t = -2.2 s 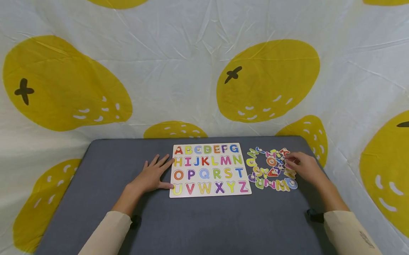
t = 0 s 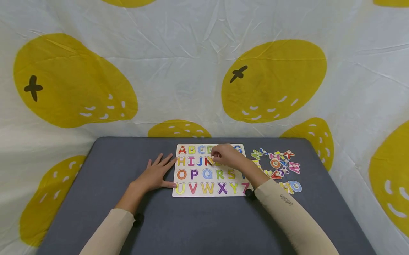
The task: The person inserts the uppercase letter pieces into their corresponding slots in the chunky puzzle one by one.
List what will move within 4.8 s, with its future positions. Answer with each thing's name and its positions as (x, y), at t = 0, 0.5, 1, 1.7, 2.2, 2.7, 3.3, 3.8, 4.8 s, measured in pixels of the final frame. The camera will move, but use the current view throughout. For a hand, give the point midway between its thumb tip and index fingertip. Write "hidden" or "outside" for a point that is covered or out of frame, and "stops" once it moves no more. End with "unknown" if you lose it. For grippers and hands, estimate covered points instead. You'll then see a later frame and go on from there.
yellow letter H piece: (211, 160) (183, 161) stops
pink letter I piece: (278, 154) (278, 154) (278, 154) (278, 154) (278, 154) (277, 155) (275, 156) (264, 153) (212, 157)
right hand: (215, 160) (188, 161) (184, 162) (189, 159) (235, 157) (277, 157) (278, 157) (270, 156) (215, 161)

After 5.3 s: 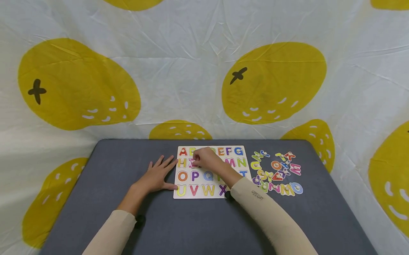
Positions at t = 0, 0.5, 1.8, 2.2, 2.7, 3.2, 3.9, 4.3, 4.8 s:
blue letter J piece: (265, 154) (265, 154) hidden (263, 153) (262, 151) (240, 152) (208, 161) (202, 163) (201, 164)
right hand: (197, 164) (195, 164) (256, 153) (269, 154) (267, 153) (246, 155) (211, 161) (204, 163) (205, 162)

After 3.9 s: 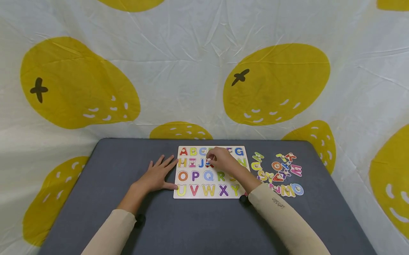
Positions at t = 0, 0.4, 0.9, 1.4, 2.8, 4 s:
red letter K piece: (291, 157) (291, 157) (291, 157) (291, 157) (291, 156) (256, 155)
right hand: (211, 161) (205, 163) (205, 162) (231, 155) (295, 157) (259, 156)

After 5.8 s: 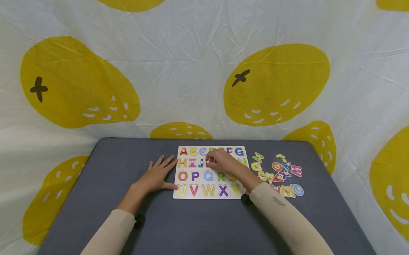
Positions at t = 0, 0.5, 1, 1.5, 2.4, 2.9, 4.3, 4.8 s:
yellow-green letter L piece: (281, 157) (281, 157) (281, 157) (281, 157) (277, 154) (254, 154) (219, 164) (218, 164)
right hand: (211, 163) (232, 156) (266, 150) (286, 154) (283, 156) (259, 154) (221, 164) (220, 164)

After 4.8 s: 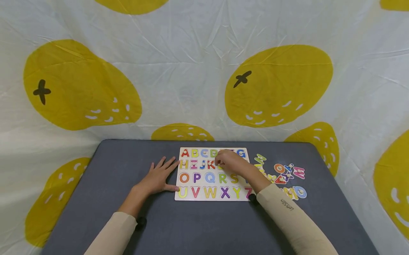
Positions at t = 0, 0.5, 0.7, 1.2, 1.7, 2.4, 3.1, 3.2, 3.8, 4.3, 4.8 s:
pink letter M piece: (299, 173) (299, 173) (299, 173) (299, 173) (299, 173) (299, 172) (297, 172) (295, 171) (268, 169) (242, 166) (231, 165)
right hand: (222, 166) (222, 164) (229, 159) (260, 157) (287, 159) (303, 171) (302, 172) (300, 171) (275, 169) (248, 166) (236, 165)

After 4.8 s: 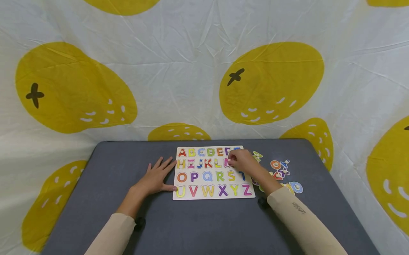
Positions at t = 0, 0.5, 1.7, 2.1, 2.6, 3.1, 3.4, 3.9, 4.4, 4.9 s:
green letter N piece: (257, 156) (257, 156) (256, 156) (255, 156) (253, 156) (242, 162) stops
right hand: (233, 163) (232, 164) (264, 154) (261, 156) (259, 156) (249, 161) (245, 162) (244, 163) (254, 161) (269, 162)

